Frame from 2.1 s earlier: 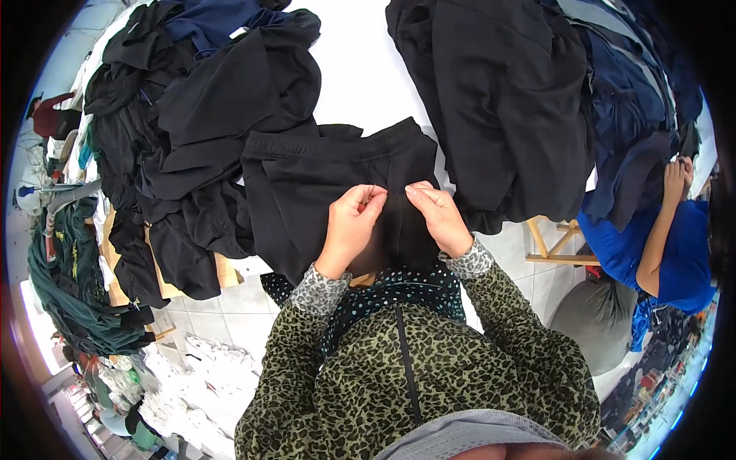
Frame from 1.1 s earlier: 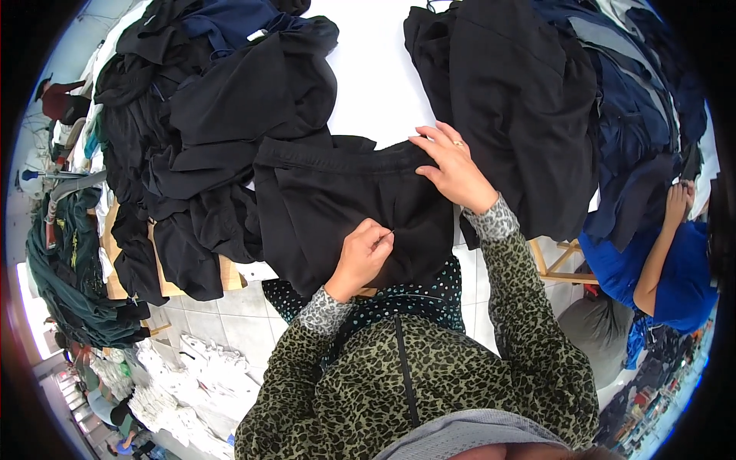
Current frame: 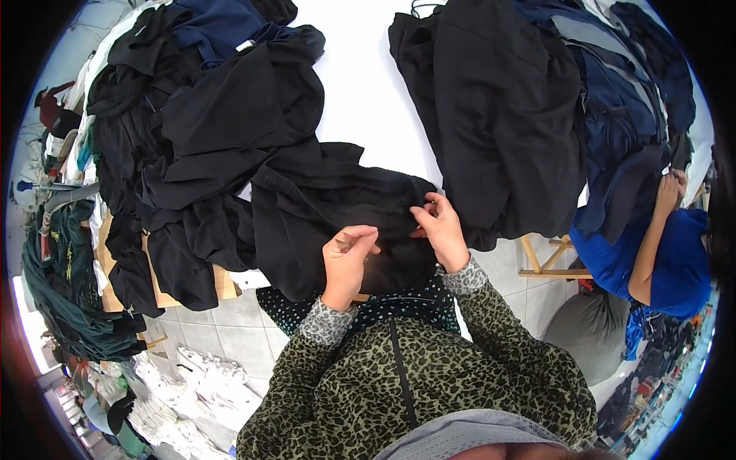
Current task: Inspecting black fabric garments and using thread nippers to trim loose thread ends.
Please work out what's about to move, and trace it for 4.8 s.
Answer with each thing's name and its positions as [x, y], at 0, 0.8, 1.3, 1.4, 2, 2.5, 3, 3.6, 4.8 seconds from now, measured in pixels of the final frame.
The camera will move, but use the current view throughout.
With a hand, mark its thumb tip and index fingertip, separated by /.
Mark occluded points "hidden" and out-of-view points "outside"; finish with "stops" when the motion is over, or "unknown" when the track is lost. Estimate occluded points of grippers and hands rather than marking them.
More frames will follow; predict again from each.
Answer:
black drawstring pants: [339, 216] [358, 216] [398, 245] [399, 249] [401, 258] [393, 255] [394, 256] [391, 258] [391, 240]
metal thread nippers: hidden [344, 245] [389, 209] [396, 211] [397, 220] [372, 222] [344, 225] [354, 224] [347, 210]
black garment: [506, 121] [506, 121] [506, 121] [506, 121] [506, 121] [506, 121] [506, 121] [506, 121] [489, 101]
left hand: [371, 233]/[371, 229] [364, 247]/[370, 238] [397, 217]/[396, 181] [404, 219]/[408, 183] [402, 227]/[408, 212] [378, 238]/[372, 216] [358, 230]/[355, 221] [365, 227]/[361, 217] [353, 212]/[347, 184]
right hand: [415, 205]/[421, 196] [444, 190]/[424, 189] [456, 197]/[430, 205] [460, 196]/[431, 209] [473, 193]/[436, 210] [453, 229]/[443, 212] [457, 225]/[449, 213] [440, 231]/[431, 218] [525, 81]/[529, 76]

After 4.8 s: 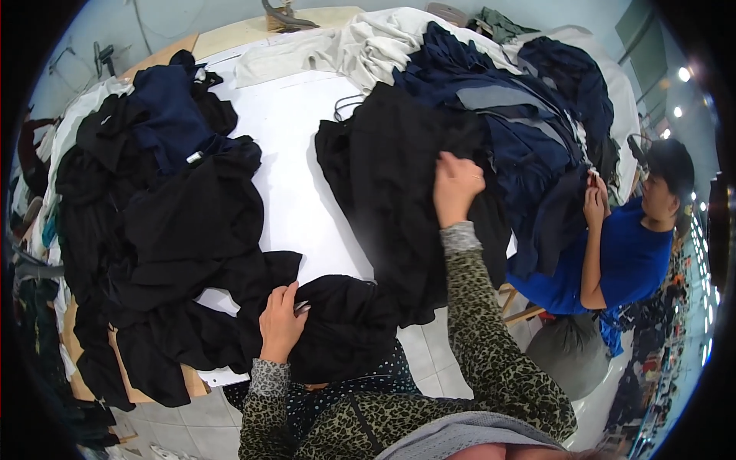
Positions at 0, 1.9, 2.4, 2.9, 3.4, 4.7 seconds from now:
black drawstring pants: [343, 328] [348, 324] [347, 324] [348, 324] [331, 322] [318, 335]
metal thread nippers: [300, 307] [305, 305] [304, 305] [305, 305] [265, 311] [241, 338]
left hand: [306, 308]/[297, 284] [307, 308]/[299, 284] [307, 308]/[299, 283] [308, 307]/[300, 284] [279, 296]/[266, 281] [247, 328]/[263, 324]
right hand: [441, 164]/[444, 159] [457, 122]/[450, 108] [438, 153]/[442, 115] [431, 172]/[442, 126] [402, 250]/[401, 227] [352, 276]/[355, 270]

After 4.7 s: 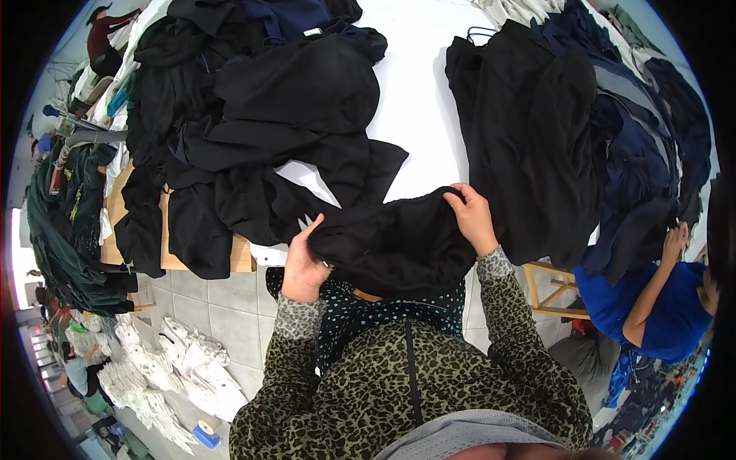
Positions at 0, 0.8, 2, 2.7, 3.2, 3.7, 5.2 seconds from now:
black drawstring pants: [391, 245] [402, 261] [406, 256] [413, 258] [416, 260] [411, 246] [406, 242]
metal thread nippers: [307, 225] hidden [346, 225] [394, 214] [381, 202] [367, 190] [315, 254]
left hand: [318, 216]/[337, 216] [364, 264]/[366, 259] [359, 231]/[368, 232] [407, 223]/[403, 208] [414, 239]/[409, 227] [397, 195]/[402, 194] [337, 241]/[323, 241]
right hand: [446, 195]/[450, 190] [424, 227]/[422, 221] [438, 224]/[432, 215] [431, 220]/[428, 213] [434, 221]/[430, 213] [444, 205]/[447, 189] [495, 224]/[468, 215]

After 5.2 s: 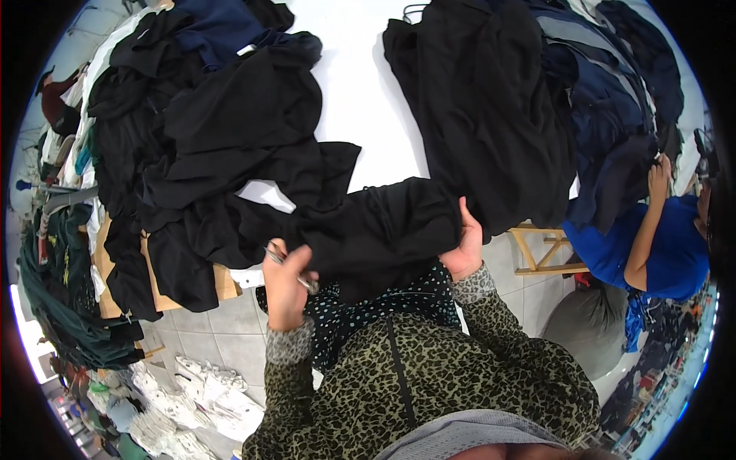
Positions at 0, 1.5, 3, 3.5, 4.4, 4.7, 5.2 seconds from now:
black drawstring pants: [379, 236] [401, 254] [407, 249] [403, 259] [397, 258] [401, 259] [405, 254]
metal thread nippers: [290, 267] [361, 222] hidden hidden [323, 244] [331, 264] [343, 292]
left hand: [308, 249]/[295, 252] [385, 228]/[373, 211] [374, 228]/[369, 214] [349, 241]/[343, 229] [345, 251]/[330, 236] [322, 260]/[316, 254] [342, 268]/[351, 267]
right hand: [466, 199]/[437, 195] [448, 258]/[436, 228] [443, 235]/[439, 226] [473, 233]/[469, 222] [463, 251]/[459, 242] [463, 258]/[454, 257] [476, 259]/[449, 255]

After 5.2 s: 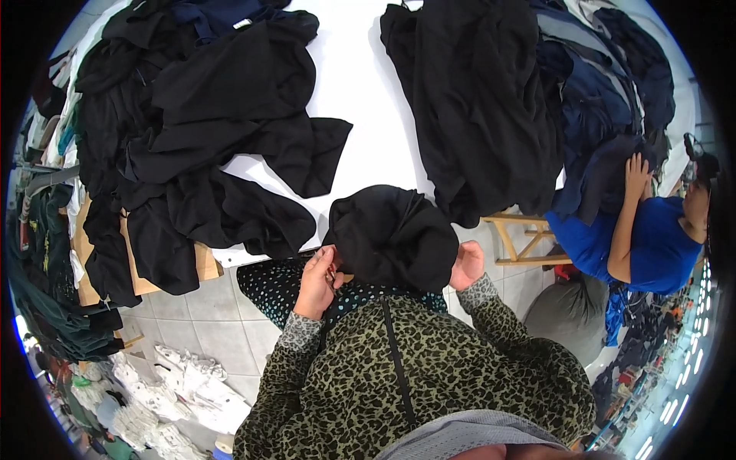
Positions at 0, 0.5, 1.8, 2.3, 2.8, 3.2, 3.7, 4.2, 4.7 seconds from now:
black drawstring pants: [391, 236] [406, 248] [504, 196] [487, 82] stops
metal thread nippers: [328, 274] hidden [374, 190] hidden hidden hidden hidden hidden hidden
black pants: [241, 216] [241, 216] [241, 216] [241, 216] [239, 213] [244, 193] [300, 193] [277, 115] [332, 136]
left hand: [327, 248]/[336, 247] [379, 279]/[382, 267] [471, 204]/[468, 113] [219, 228]/[207, 217] [255, 235]/[250, 231] [229, 228]/[220, 218] [235, 217]/[232, 223] [204, 207]/[186, 194] [186, 194]/[183, 190]
right hand: [463, 242]/[436, 237] [448, 246]/[442, 241] [551, 163]/[563, 160] [470, 54]/[484, 28] [337, 225]/[313, 207] [320, 182]/[332, 173] [408, 131]/[408, 160] outside unknown

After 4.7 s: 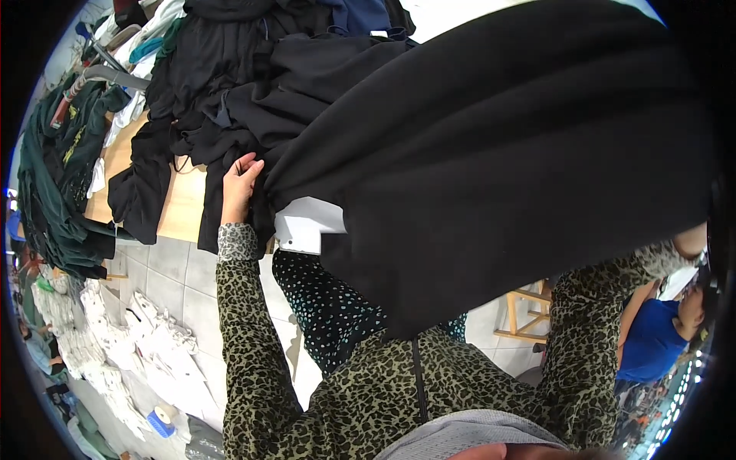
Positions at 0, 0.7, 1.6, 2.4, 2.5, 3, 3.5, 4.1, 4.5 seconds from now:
black pants: [495, 172] [576, 241] [464, 257] [533, 253] [534, 252] [505, 249] [494, 252] [482, 257] [461, 263]
left hand: [261, 160]/[256, 154] [260, 153]/[258, 150] [404, 264]/[394, 259] [326, 232]/[308, 228] [326, 230]/[306, 227] [317, 231]/[301, 228] [318, 237]/[306, 234] [428, 273]/[422, 270] [257, 196]/[248, 202]
right hand: [647, 74]/[613, 17] [603, 67]/[569, 27] [486, 281]/[481, 265] [510, 275]/[510, 265] [512, 261]/[513, 261] [518, 244]/[522, 256] [513, 261]/[512, 262] [487, 292]/[483, 285] [531, 268]/[540, 265]

